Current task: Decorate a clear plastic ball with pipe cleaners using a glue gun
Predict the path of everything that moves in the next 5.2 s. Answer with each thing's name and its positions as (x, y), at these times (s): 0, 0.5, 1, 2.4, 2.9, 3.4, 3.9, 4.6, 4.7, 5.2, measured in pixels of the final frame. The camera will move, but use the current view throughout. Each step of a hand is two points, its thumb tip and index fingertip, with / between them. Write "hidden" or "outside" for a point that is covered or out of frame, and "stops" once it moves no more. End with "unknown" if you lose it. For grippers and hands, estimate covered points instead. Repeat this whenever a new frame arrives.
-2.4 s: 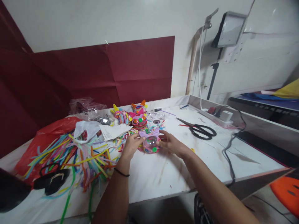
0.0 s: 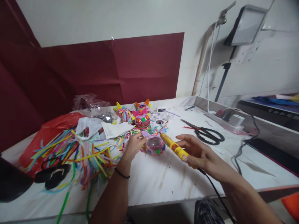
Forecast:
clear plastic ball with pink pipe cleaners: (155, 146) (155, 146) (155, 146) (155, 146) (155, 146) (163, 139) stops
yellow hot glue gun: (177, 149) (165, 149) (170, 136) (176, 131) (174, 129) (180, 126) (185, 127) (178, 140) (178, 141) (184, 136)
lavender pipe cleaner ear: (146, 134) (146, 134) (147, 135) (152, 141) (147, 136) hidden hidden hidden hidden hidden
left hand: (150, 138)/(149, 137) (149, 138)/(149, 137) (151, 139)/(150, 138) (153, 145)/(153, 143) (151, 138)/(148, 136) (155, 137)/(155, 131) (163, 148)/(158, 131) (168, 155)/(162, 136) stops
right hand: (182, 156)/(177, 140) (172, 156)/(170, 140) (178, 143)/(175, 130) (186, 139)/(178, 129) (184, 137)/(177, 128) (188, 135)/(180, 126) (191, 136)/(184, 125) (191, 148)/(182, 134) (192, 149)/(183, 134) (194, 144)/(186, 130)

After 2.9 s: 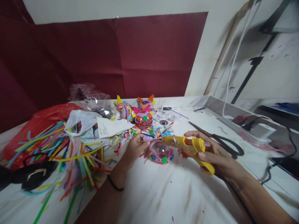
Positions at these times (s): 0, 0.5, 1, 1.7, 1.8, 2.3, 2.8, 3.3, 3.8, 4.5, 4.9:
clear plastic ball with pink pipe cleaners: (160, 151) (166, 149) (165, 148) (164, 150) (164, 150) (167, 152) (168, 152) (169, 154) (167, 153) stops
yellow hot glue gun: (189, 146) (194, 141) (200, 144) (192, 160) (192, 161) (202, 157) (206, 154) (208, 155) (199, 165) (192, 170) (193, 175)
left hand: (151, 142)/(148, 139) (156, 142)/(157, 134) (165, 157)/(161, 134) (171, 167)/(165, 141) (171, 167)/(165, 140) (171, 169)/(166, 142) (171, 170)/(167, 147) (170, 171)/(168, 147) (172, 172)/(170, 144) stops
right hand: (198, 153)/(187, 136) (204, 149)/(191, 133) (208, 152)/(196, 133) (206, 170)/(193, 145) (208, 171)/(194, 145) (213, 165)/(199, 141) (215, 161)/(202, 139) (220, 163)/(202, 139) (208, 173)/(198, 147) (203, 181)/(195, 153) (203, 187)/(196, 161)

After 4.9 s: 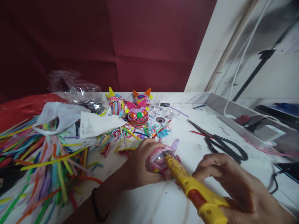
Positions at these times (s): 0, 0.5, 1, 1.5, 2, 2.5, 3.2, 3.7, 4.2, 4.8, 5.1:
yellow hot glue gun: (194, 190) (195, 189) (196, 187) (201, 180) (203, 177) (206, 177) (208, 178) (210, 176) (209, 171) (208, 165) (203, 154)

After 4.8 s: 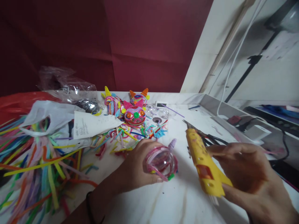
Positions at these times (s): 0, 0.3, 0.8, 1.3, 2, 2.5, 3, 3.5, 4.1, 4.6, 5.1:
clear plastic ball with pink pipe cleaners: (162, 163) (161, 163) (161, 162) (162, 163) (161, 163) (164, 160) (163, 154) (165, 150) (169, 156) (167, 158) (169, 160)
yellow hot glue gun: (205, 164) (199, 153) (187, 171) (195, 179) stops
left hand: (163, 184)/(162, 147) (163, 181)/(162, 147) (163, 179)/(162, 147) (161, 178)/(162, 149) (160, 177)/(160, 153) (162, 181)/(161, 156) (158, 182)/(161, 156) (163, 176)/(164, 152) (163, 174)/(167, 152) (164, 175)/(166, 155) (163, 175)/(166, 156)
right hand: (214, 177)/(226, 155) (202, 165)/(213, 150) (195, 180)/(195, 168) (179, 158)/(163, 149) (172, 159)/(160, 153) (183, 155)/(165, 146) (183, 147)/(170, 144) (178, 142)/(169, 136) (172, 148)/(165, 143) (168, 150)/(163, 145) (168, 150)/(164, 146)

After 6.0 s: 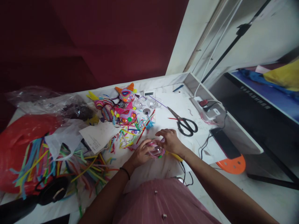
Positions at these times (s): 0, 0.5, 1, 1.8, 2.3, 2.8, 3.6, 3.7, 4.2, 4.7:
left hand: (154, 157)/(155, 149) (154, 156)/(156, 148) (155, 156)/(156, 148) (154, 157)/(155, 148) (155, 157)/(155, 147) (156, 159)/(154, 143) (138, 148)/(138, 148) (137, 147)/(138, 149) (145, 144)/(145, 142) (151, 145)/(148, 143)
right hand: (158, 141)/(156, 137) (164, 154)/(157, 147) (163, 154)/(156, 146) (163, 154)/(157, 146) (163, 154)/(157, 147) (164, 153)/(156, 145) stops

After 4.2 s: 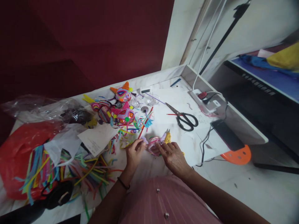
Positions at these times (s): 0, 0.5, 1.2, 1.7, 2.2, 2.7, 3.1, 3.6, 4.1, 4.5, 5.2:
lavender pipe cleaner ear: (144, 141) (149, 142) (150, 143) (150, 142) (149, 142) (149, 142) stops
left hand: (144, 143)/(145, 141) (150, 144)/(148, 142) (151, 145)/(149, 144) (150, 145)/(149, 145) (148, 144)/(149, 144) (149, 144)/(148, 144) (148, 143)/(148, 144) (148, 142)/(147, 143) (148, 142)/(147, 142) (148, 141)/(147, 141) (150, 142)/(149, 141)
right hand: (164, 151)/(156, 143) (164, 150)/(156, 142) (163, 149)/(157, 142) (167, 149)/(160, 142) (175, 148)/(171, 145) (174, 138)/(170, 131) (170, 135)/(164, 124) (165, 135)/(156, 127) (161, 138)/(151, 130) (159, 140)/(151, 133) (158, 141)/(155, 140)

